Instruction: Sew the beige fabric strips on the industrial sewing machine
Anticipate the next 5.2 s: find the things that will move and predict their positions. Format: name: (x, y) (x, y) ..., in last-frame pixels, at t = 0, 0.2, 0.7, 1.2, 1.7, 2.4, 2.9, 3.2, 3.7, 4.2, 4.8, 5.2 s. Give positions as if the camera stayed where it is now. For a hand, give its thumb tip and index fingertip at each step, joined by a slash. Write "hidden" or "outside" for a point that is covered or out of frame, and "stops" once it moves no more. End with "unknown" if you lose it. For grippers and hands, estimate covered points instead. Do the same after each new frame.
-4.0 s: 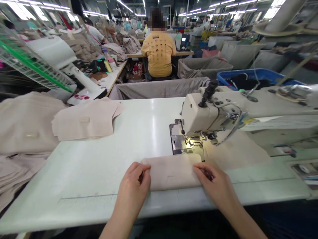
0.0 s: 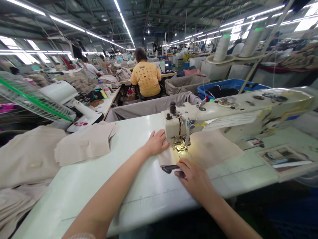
beige fabric strip: (170, 147) (170, 147) (170, 148) (169, 148) (169, 146) (165, 141) (163, 134) (162, 134) (162, 133) (153, 160) (155, 165) (153, 156)
left hand: (168, 144)/(169, 140) (168, 144)/(169, 140) (169, 144)/(169, 140) (169, 144)/(169, 139) (168, 143)/(170, 137) (174, 164)/(176, 165) (172, 156)/(176, 156) (171, 155)/(175, 152) (171, 155)/(175, 151) (176, 173)/(177, 165) (177, 178)/(181, 170) (176, 164)/(176, 163)
right hand: (180, 172)/(177, 169) (180, 171)/(177, 169) (179, 169)/(178, 170) (180, 168)/(178, 169) (178, 166)/(178, 167) (180, 166)/(175, 163) (180, 163)/(173, 156) (182, 167)/(176, 160) (181, 167)/(176, 160) (185, 168)/(178, 161) (186, 176)/(179, 169) (182, 164)/(176, 161)

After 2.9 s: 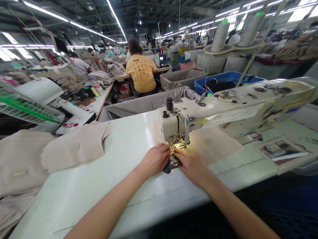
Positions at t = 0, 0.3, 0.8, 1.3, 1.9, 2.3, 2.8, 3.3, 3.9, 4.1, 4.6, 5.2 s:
beige fabric strip: (160, 133) (159, 132) (159, 131) (151, 161) (153, 166) (151, 156) (150, 148) (149, 148) (146, 169) (151, 175) (157, 169) (153, 168)
left hand: (170, 156)/(174, 155) (170, 155)/(174, 151) (169, 155)/(173, 150) (175, 173)/(176, 164) (177, 178)/(180, 169) (175, 164)/(175, 162) (171, 154)/(173, 150) (170, 155)/(173, 149) (168, 173)/(172, 165) (157, 163)/(164, 161) (143, 162)/(138, 162) (172, 169)/(176, 159)
right hand: (179, 162)/(171, 155) (181, 166)/(174, 159) (180, 166)/(174, 159) (184, 167)/(177, 160) (186, 175)/(178, 168) (181, 163)/(175, 160) (181, 166)/(174, 160) (181, 167)/(174, 160) (187, 162)/(181, 158) (189, 162)/(183, 158) (191, 180)/(175, 176) (193, 177)/(177, 170)

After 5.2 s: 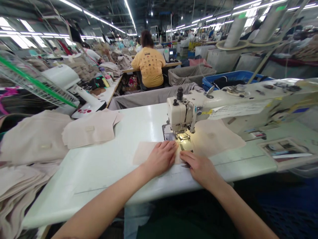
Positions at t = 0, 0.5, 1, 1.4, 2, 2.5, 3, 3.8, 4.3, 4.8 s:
beige fabric strip: (157, 153) (157, 149) (157, 148) (157, 147) (156, 133) (155, 132) (175, 165) (173, 155) (172, 143) (173, 145)
left hand: (175, 155)/(179, 147) (177, 151)/(178, 142) (176, 150)/(179, 142) (175, 159)/(181, 153) (174, 143)/(176, 144) (171, 143)/(175, 137) (178, 163)/(183, 160) (178, 157)/(181, 154) (175, 149)/(179, 146) (175, 150)/(179, 145)
right hand: (194, 164)/(179, 157) (191, 159)/(178, 152) (191, 158)/(178, 152) (193, 161)/(179, 152) (186, 148)/(176, 144) (190, 156)/(178, 148) (188, 163)/(180, 157) (187, 157)/(179, 154) (188, 154)/(183, 152) (190, 159)/(184, 155)

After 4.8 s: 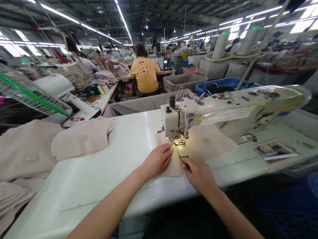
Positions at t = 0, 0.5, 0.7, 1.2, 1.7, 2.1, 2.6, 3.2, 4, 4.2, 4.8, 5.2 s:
beige fabric strip: (169, 151) (170, 152) (169, 152) (170, 151) (162, 160) (162, 160) (157, 148) (146, 123) (151, 123) stops
beige fabric strip: (210, 141) (210, 141) (210, 141) (210, 141) (210, 141) (210, 141) (210, 141) (210, 142) (203, 156) (201, 181) (170, 166) (167, 161)
small dark thread snips: (185, 165) (186, 166) (186, 166) (185, 166) (187, 167) (187, 166) (183, 168) (202, 165) (210, 182) (221, 179) (202, 174) (197, 161)
left hand: (171, 157)/(175, 152) (171, 157)/(176, 152) (171, 157)/(176, 152) (170, 158)/(174, 150) (163, 167)/(166, 155) (167, 187)/(170, 176) (159, 166)/(162, 158) (152, 132)/(153, 130) (196, 176)/(202, 174) (177, 196)/(190, 188) (150, 175)/(156, 173) (150, 165)/(151, 164)
right hand: (186, 165)/(181, 162) (187, 165)/(181, 162) (187, 165)/(180, 162) (186, 166)/(180, 162) (187, 166)/(181, 162) (187, 166)/(181, 162) (186, 169)/(179, 164) (203, 164)/(200, 164) (204, 180)/(203, 183) (210, 174)/(206, 172) (191, 191)/(186, 168) (184, 160)/(192, 158)

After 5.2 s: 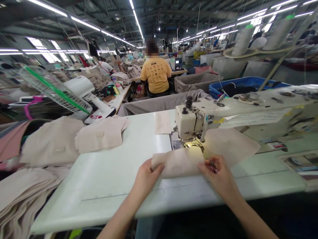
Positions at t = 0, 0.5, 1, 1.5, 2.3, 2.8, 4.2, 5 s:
beige fabric strip: (179, 163) (177, 167) (178, 169) (178, 169) (178, 169) (176, 166) (176, 154) (179, 144)
small dark thread snips: (213, 166) (208, 171) (209, 172) (209, 173) (208, 172) (208, 171) (195, 170) (191, 168)
left hand: (162, 165)/(162, 164) (156, 169)/(154, 156) (157, 169)/(162, 166) (157, 167)/(161, 166) (157, 166)/(161, 165) (157, 163)/(161, 165) (172, 147)/(169, 141) (178, 139)/(180, 135)
right hand: (198, 164)/(206, 162) (195, 168)/(194, 165) (196, 169)/(196, 168) (196, 170)/(197, 169) (196, 169)/(196, 169) (197, 166)/(196, 169) (191, 167)/(192, 165) (187, 166)/(187, 165)

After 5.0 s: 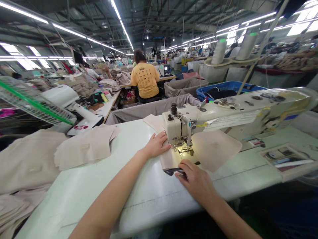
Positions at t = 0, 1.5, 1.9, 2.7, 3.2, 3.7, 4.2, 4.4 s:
beige fabric strip: (170, 150) (163, 136) (163, 135) (162, 135) (161, 134) (158, 135) (153, 171) (154, 170)
left hand: (170, 146)/(171, 141) (173, 158)/(177, 156) (172, 158)/(177, 154) (171, 158)/(176, 152) (171, 158)/(176, 151) (170, 155)/(172, 149) (175, 166)/(178, 161) (177, 164)/(177, 159)
right hand: (179, 173)/(179, 171) (180, 166)/(175, 159) (183, 169)/(177, 161) (183, 169)/(176, 161) (184, 169)/(176, 161) (182, 168)/(176, 162) (183, 175)/(178, 168) (183, 173)/(179, 167)

